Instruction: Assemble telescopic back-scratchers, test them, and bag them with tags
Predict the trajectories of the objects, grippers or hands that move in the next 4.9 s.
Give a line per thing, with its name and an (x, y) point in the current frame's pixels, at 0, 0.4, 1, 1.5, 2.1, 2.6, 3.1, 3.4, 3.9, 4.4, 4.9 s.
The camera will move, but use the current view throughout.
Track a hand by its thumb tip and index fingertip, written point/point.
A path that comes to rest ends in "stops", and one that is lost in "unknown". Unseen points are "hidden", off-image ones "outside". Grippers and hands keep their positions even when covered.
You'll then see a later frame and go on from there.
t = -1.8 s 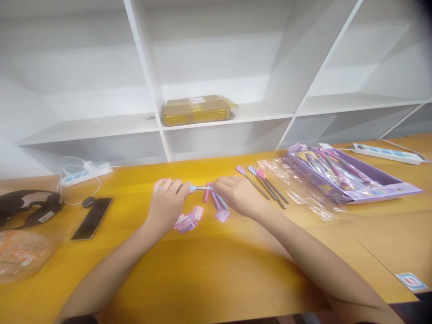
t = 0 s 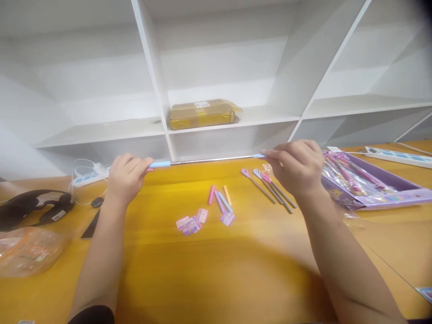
blue telescopic back-scratcher: (212, 160) (227, 151) (242, 142) (229, 143) (230, 149) (218, 162) (210, 187) (210, 187) (210, 188) (209, 187) (206, 190)
left hand: (151, 165)/(152, 164) (115, 162)/(118, 162) (127, 159)/(130, 156) (123, 155)/(124, 154) (130, 161)/(131, 159) (161, 171)/(161, 169) (194, 191)/(190, 189) (193, 192)/(189, 190) (193, 192)/(189, 191) (193, 193)/(190, 192) (188, 194)/(188, 196)
right hand: (261, 156)/(263, 157) (322, 135)/(329, 143) (337, 136)/(338, 133) (323, 139)/(323, 135) (324, 141)/(318, 141) (269, 155)/(264, 155) (228, 183)/(221, 186) (223, 186)/(222, 187) (223, 186)/(222, 187) (222, 187)/(222, 187) (223, 188)/(219, 190)

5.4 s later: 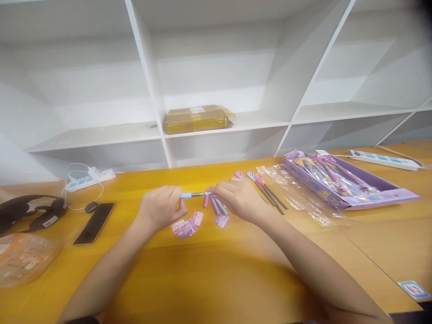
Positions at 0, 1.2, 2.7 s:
blue telescopic back-scratcher: (198, 194) (214, 160) (198, 195)
left hand: (177, 199)/(175, 203) (117, 181)/(113, 184) (177, 199)/(174, 208)
right hand: (212, 194)/(211, 196) (301, 149)/(295, 145) (224, 189)/(216, 193)

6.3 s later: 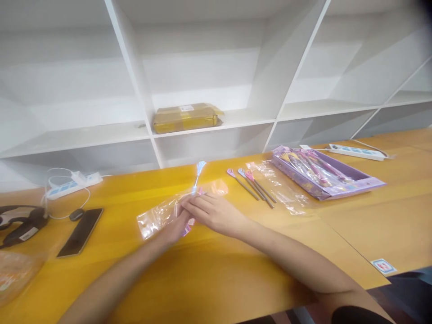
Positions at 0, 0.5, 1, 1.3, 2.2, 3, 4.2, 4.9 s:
blue telescopic back-scratcher: (199, 192) (206, 195) (251, 171) (222, 200) (216, 208) (209, 201) (183, 185) (173, 189)
clear plastic bag: (177, 210) (181, 207) (150, 187) (146, 182) (174, 191) (181, 193) (158, 177) (157, 182)
right hand: (194, 212)/(184, 209) (202, 184)/(199, 188) (253, 153)/(249, 165) (209, 192)/(207, 206) (205, 199)/(199, 219) (204, 200)/(204, 214) (204, 192)/(204, 205) (198, 200)/(196, 193)

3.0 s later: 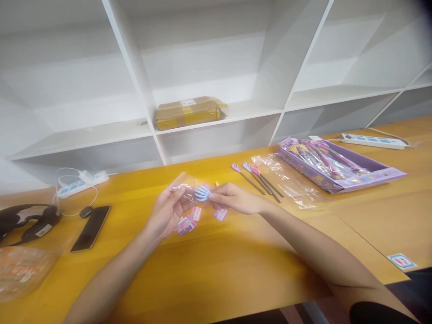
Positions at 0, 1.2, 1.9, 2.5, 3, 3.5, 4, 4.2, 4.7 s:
blue telescopic back-scratcher: (213, 197) (186, 181) (177, 186) (176, 184) (174, 181) (176, 179) (193, 184) stops
clear plastic bag: (185, 189) (161, 174) (161, 179) (169, 180) (172, 180) (175, 176) (192, 179) (192, 178) (191, 171)
left hand: (186, 186)/(188, 187) (163, 173)/(164, 174) (192, 188)/(192, 189) (195, 192)/(198, 192) (196, 194)/(199, 194) (193, 194)/(196, 195) (196, 194)/(205, 198) (201, 204)/(208, 195) (205, 207)/(206, 200)
right hand: (208, 196)/(209, 210) (208, 188)/(208, 201) (202, 196)/(200, 189) (206, 200)/(202, 188) (202, 216)/(194, 193) (202, 209)/(201, 208) (201, 204)/(200, 205) (201, 204)/(202, 204) (200, 204)/(203, 199)

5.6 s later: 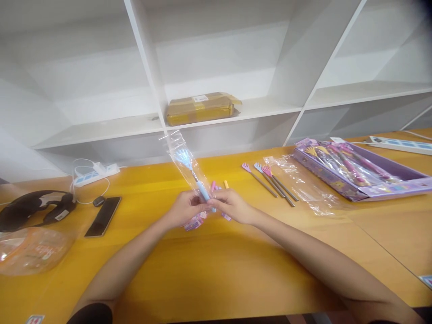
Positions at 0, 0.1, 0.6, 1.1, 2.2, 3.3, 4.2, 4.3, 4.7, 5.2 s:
blue telescopic back-scratcher: (198, 184) (199, 184) (200, 182) (202, 180) (197, 237) (195, 239) (195, 248) (196, 251) stops
clear plastic bag: (192, 171) (192, 171) (195, 170) (198, 170) (196, 231) (195, 233) (196, 240) (196, 243) stops
purple paper tag: (227, 217) (227, 217) (227, 217) (227, 217) hidden (230, 222) (218, 189) (217, 192) (211, 196) (224, 186)
left hand: (214, 206)/(212, 203) (213, 206)/(211, 204) (210, 201)/(213, 202) (207, 199)/(214, 199) (193, 191)/(190, 183) (198, 188)/(196, 192) (199, 186)/(199, 188) (201, 188)/(201, 190) (202, 190)/(204, 189) (203, 191)/(197, 194)
right hand: (208, 201)/(212, 211) (208, 201)/(213, 212) (213, 197)/(220, 211) (215, 198)/(216, 212) (224, 235)/(222, 234) (235, 228)/(235, 218) (219, 201)/(206, 203) (218, 205)/(201, 204) (217, 205)/(201, 192) (218, 191)/(220, 183)

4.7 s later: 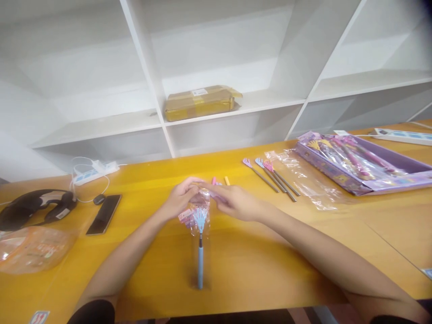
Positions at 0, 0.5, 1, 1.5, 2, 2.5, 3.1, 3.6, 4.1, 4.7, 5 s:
blue telescopic back-scratcher: (200, 248) (199, 249) (200, 254) (201, 258) (201, 258) (202, 260) (202, 264) (201, 261) (199, 260) (186, 255) (192, 258)
clear plastic bag: (200, 240) (199, 240) (200, 245) (202, 248) (202, 248) (202, 250) (202, 253) (202, 251) (199, 249) (190, 243) (196, 247)
purple paper tag: (211, 193) (225, 182) (224, 188) (215, 187) (209, 189) (208, 195) (205, 204) (203, 204) (202, 205) (203, 207) (213, 212)
left hand: (202, 186)/(205, 185) (203, 188)/(197, 190) (203, 187)/(199, 189) (205, 186)/(203, 191) (203, 186)/(203, 190) (204, 188)/(205, 192) (206, 192)/(209, 194) (203, 189)/(205, 191) (201, 186)/(204, 189) (203, 187)/(206, 185) (217, 199)/(214, 191)
right hand: (217, 201)/(201, 189) (219, 187)/(220, 179) (218, 192)/(216, 191) (219, 187)/(221, 179) (214, 191)/(215, 185) (215, 195)/(206, 188) (214, 202)/(198, 196) (214, 202)/(201, 198) (213, 206)/(200, 199) (209, 199)/(206, 187) (219, 181)/(216, 184)

